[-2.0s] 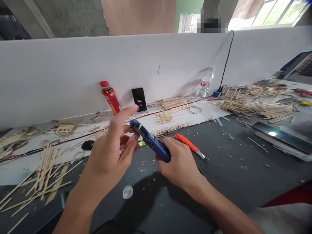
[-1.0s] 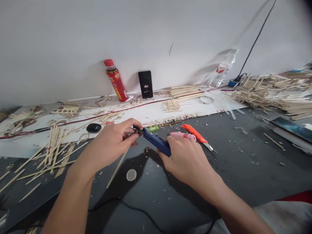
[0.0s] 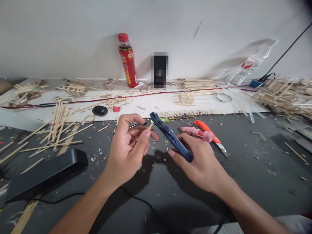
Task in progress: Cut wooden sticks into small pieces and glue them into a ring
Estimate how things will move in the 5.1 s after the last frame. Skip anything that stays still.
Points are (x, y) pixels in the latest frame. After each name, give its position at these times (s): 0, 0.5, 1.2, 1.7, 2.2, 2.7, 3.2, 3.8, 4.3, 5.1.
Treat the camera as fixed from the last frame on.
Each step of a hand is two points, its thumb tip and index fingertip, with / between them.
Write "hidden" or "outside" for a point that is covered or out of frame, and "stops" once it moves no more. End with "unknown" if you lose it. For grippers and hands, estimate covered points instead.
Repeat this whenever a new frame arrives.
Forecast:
blue cutting pliers: (172, 137) (168, 145) (170, 148) (167, 147) (164, 146) (166, 148) (172, 148) (169, 144) (167, 145) (166, 146)
thin wooden stick: (145, 135) (147, 138) (146, 141) (133, 159) (130, 169) (129, 164) (144, 145) (145, 135) stops
left hand: (150, 129)/(143, 125) (150, 133)/(142, 128) (147, 139)/(157, 128) (150, 139)/(155, 136) (150, 137)/(154, 134) (150, 141)/(155, 136) (153, 143)/(158, 135) (150, 133)/(148, 113) (151, 132)/(149, 120) (149, 133)/(149, 123)
right hand: (172, 150)/(174, 150) (172, 155)/(176, 156) (174, 155)/(182, 159) (177, 157)/(182, 161) (171, 156)/(178, 161) (169, 155)/(177, 162) (171, 155)/(176, 157) (165, 156)/(179, 165) (164, 158)/(175, 165) (163, 159)/(175, 167)

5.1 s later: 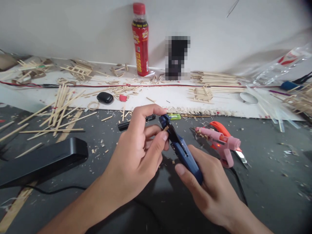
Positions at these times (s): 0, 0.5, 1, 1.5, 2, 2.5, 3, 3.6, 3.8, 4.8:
blue cutting pliers: (180, 148) (181, 147) (181, 147) (179, 155) (173, 151) (179, 154) (183, 147) (182, 149) (181, 153) (174, 147)
thin wooden stick: (161, 133) (162, 133) (163, 133) (151, 150) (140, 166) (137, 172) (161, 134) (159, 136) (159, 136) hidden
left hand: (165, 130)/(164, 116) (167, 131)/(165, 116) (165, 132)/(167, 116) (158, 139)/(171, 133) (160, 136)/(163, 132) (162, 141)/(169, 134) (162, 132)/(168, 110) (158, 135)/(171, 118) (158, 138)/(170, 133) (157, 133)/(164, 134)
right hand: (176, 164)/(190, 175) (177, 163)/(191, 175) (177, 163)/(188, 173) (180, 163)/(192, 174) (174, 158)/(188, 169) (182, 163)/(190, 167) (180, 162)/(193, 174) (179, 162)/(196, 173) (181, 161)/(196, 172) (180, 157)/(186, 166)

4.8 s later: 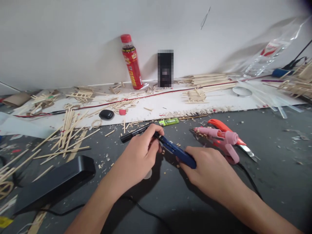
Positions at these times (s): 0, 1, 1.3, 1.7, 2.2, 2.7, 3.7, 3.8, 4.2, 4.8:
blue cutting pliers: (176, 151) (182, 142) (187, 141) (184, 151) (179, 148) (181, 149) (180, 149) (181, 153) stops
thin wooden stick: hidden (156, 139) (155, 139) (167, 144) (160, 141) (164, 138) (161, 143) (155, 168) (155, 173) (150, 173)
left hand: (157, 140)/(163, 140) (158, 135)/(158, 130) (161, 133)/(162, 143) (169, 140)/(169, 153) (166, 139)/(166, 148) (164, 140)/(168, 148) (162, 143)/(161, 121) (160, 146)/(170, 133) (159, 147)/(167, 140) (160, 145)/(163, 140)
right hand: (185, 161)/(191, 169) (185, 153)/(199, 162) (182, 156)/(191, 166) (179, 166)/(187, 172) (182, 162)/(186, 165) (183, 163)/(188, 167) (189, 162)/(196, 167) (190, 162)/(196, 166) (189, 164)/(195, 167) (188, 161)/(192, 164)

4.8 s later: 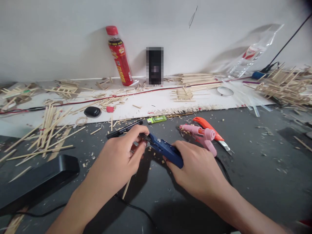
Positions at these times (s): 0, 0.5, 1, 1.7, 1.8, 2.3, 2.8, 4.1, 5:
thin wooden stick: (133, 170) (138, 142) (140, 142) (128, 169) (129, 169) (126, 171) (125, 170) (146, 140) (136, 167)
left hand: (144, 143)/(147, 138) (146, 140)/(148, 121) (140, 142)/(149, 132) (143, 143)/(150, 140) (144, 143)/(149, 140) (145, 143)/(148, 139) (146, 145)/(150, 138) (150, 136)/(153, 139) (144, 144)/(149, 139)
right hand: (171, 157)/(175, 159) (172, 155)/(176, 157) (170, 161)/(180, 166) (177, 163)/(180, 166) (177, 162)/(181, 166) (172, 161)/(178, 167) (172, 156)/(179, 158) (168, 157)/(172, 160) (173, 163)/(178, 165)

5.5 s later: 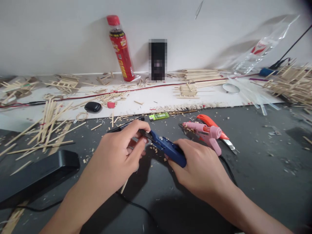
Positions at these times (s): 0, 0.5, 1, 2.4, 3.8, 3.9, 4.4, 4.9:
thin wooden stick: (133, 166) (142, 138) (142, 140) (128, 166) (148, 135) (149, 135) (140, 158) (142, 161)
left hand: (147, 139)/(151, 135) (146, 135)/(149, 120) (145, 137)/(153, 130) (148, 141)/(153, 134) (150, 132)/(157, 134) (151, 133)/(158, 137) (145, 142)/(152, 133) (147, 143)/(152, 137)
right hand: (174, 157)/(177, 157) (171, 159)/(176, 161) (172, 160)/(183, 165) (174, 155)/(179, 156) (173, 155)/(176, 156) (176, 156)/(181, 160) (178, 159)/(183, 161) (178, 159)/(183, 162)

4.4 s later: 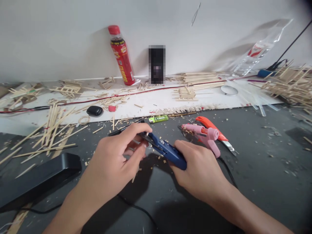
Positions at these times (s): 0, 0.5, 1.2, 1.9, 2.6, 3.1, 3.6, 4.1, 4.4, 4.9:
thin wooden stick: (139, 161) (141, 163) (137, 164) (135, 167) (140, 140) (139, 144) (137, 153) (135, 162) (134, 163) (134, 158)
left hand: (144, 144)/(151, 136) (146, 145)/(151, 140) (145, 143)/(151, 137) (146, 146)/(154, 139) (142, 140)/(146, 122) (140, 143)/(149, 137) (139, 144)/(148, 137) (140, 144)/(149, 138) (142, 144)/(147, 140) (143, 144)/(151, 136)
right hand: (177, 161)/(181, 163) (177, 161)/(182, 164) (177, 158)/(179, 160) (177, 157)/(172, 151) (171, 160)/(176, 166) (172, 160)/(177, 164) (170, 161)/(177, 165) (176, 162)/(181, 166) (174, 162)/(179, 166) (172, 158)/(174, 158)

